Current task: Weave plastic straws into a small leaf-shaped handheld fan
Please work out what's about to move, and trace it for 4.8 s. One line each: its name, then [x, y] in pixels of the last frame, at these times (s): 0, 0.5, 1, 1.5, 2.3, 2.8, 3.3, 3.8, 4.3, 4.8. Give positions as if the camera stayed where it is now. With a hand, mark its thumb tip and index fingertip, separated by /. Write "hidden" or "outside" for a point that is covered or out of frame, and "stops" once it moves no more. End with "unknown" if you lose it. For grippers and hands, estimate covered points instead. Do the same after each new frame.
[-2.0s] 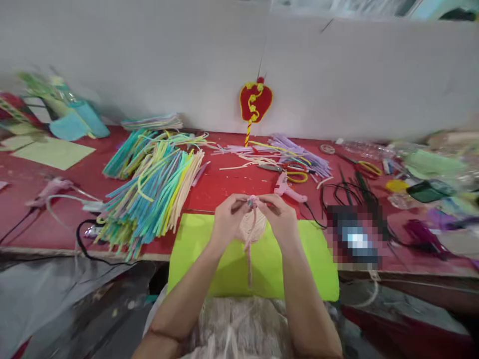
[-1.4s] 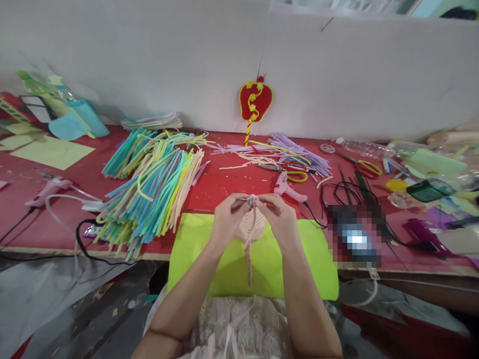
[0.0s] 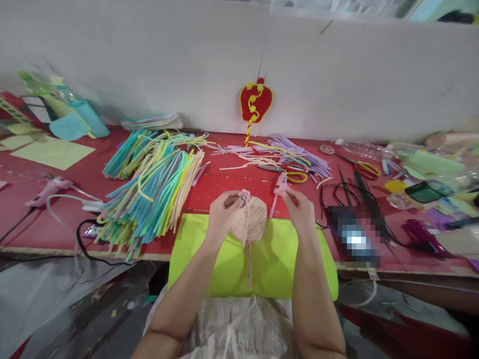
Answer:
pink pipe-cleaner flower with stem: [245, 196] [251, 181] [241, 183] [249, 188] stops
pink pipe-cleaner flower with stem: [279, 191] [280, 193] [287, 183] [286, 190] stops
left hand: [245, 198]/[244, 195] [251, 182]/[248, 180] [241, 183]/[239, 182] [247, 189]/[246, 187] stops
right hand: [282, 194]/[279, 193] [277, 200]/[278, 201] [285, 186]/[286, 188] [262, 182]/[256, 185] [252, 190]/[248, 184] [251, 191]/[248, 184] [251, 191]/[248, 185] [251, 190]/[249, 184] [251, 191]/[249, 187] [251, 190]/[249, 188]

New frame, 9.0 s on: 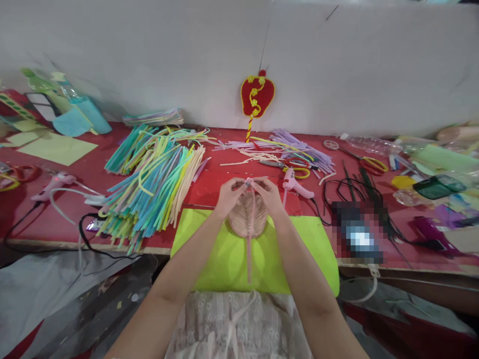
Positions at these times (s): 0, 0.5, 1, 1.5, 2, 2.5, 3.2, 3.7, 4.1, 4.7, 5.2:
left hand: [248, 185]/[248, 183] [249, 185]/[248, 183] [248, 185]/[247, 183] [244, 181]/[245, 182] [242, 180]/[243, 184] [240, 179]/[242, 184] [247, 182]/[247, 186] [243, 181]/[245, 183] stops
right hand: [253, 184]/[251, 181] [253, 184]/[251, 181] [253, 183]/[250, 179] [249, 187]/[249, 191] [248, 190]/[248, 192] [251, 189]/[248, 184] stops

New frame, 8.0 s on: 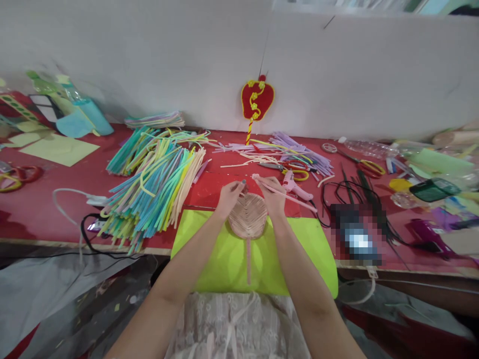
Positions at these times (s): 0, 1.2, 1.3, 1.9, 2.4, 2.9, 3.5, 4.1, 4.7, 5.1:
woven leaf-shaped fan: [248, 218] [247, 217] [247, 217] [249, 212] [250, 209] [249, 206] [247, 207] [247, 207] [247, 208] [245, 213]
pink pipe-cleaner flower with stem: [257, 177] [258, 179] [255, 179] [256, 175] [250, 183] [248, 181] [245, 181] [247, 181] [248, 181] [246, 188]
left hand: [245, 182]/[248, 190] [234, 196]/[230, 193] [234, 199]/[232, 193] [240, 188]/[240, 186] [240, 184]/[240, 183] [235, 182]/[235, 181] [236, 181]/[240, 179] [246, 186]/[243, 179] [239, 182]/[243, 182] [238, 182]/[240, 185]
right hand: [259, 182]/[256, 177] [266, 179]/[263, 178] [268, 178]/[259, 179] [269, 177]/[267, 178] [261, 179]/[261, 180] [262, 178]/[262, 178] [257, 179]/[256, 181] [258, 180]/[257, 183] [255, 179]/[254, 180] [250, 182]/[249, 184]

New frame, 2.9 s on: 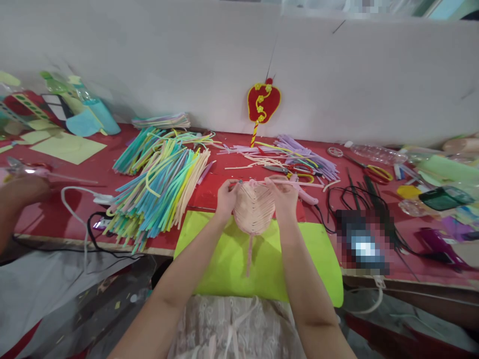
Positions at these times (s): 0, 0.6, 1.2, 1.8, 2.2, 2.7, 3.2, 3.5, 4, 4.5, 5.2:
left hand: [240, 184]/[240, 183] [241, 183]/[244, 181] [251, 189]/[249, 182] [244, 184]/[248, 184] [243, 185]/[245, 188] [245, 189]/[246, 190] [250, 189]/[250, 184] [247, 188]/[250, 184] [245, 187]/[248, 183] [245, 187]/[249, 183] [247, 191]/[252, 185]
right hand: [267, 181]/[267, 181] [262, 182]/[262, 184] [264, 184]/[262, 186] [261, 182]/[259, 183] [255, 185]/[254, 187] [254, 187]/[252, 188] [257, 185]/[254, 187] [257, 184]/[254, 187] [252, 188]/[248, 190] [252, 189]/[248, 189] [254, 191]/[251, 191]

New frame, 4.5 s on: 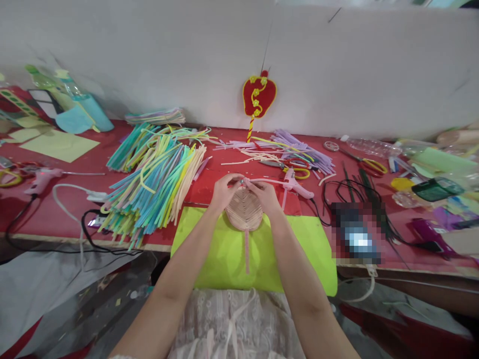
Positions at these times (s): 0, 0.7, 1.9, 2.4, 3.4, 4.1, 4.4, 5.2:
right hand: [248, 183]/[244, 184] [250, 185]/[247, 186] [250, 186]/[248, 187] [250, 186]/[248, 187] [257, 178]/[249, 182] stops

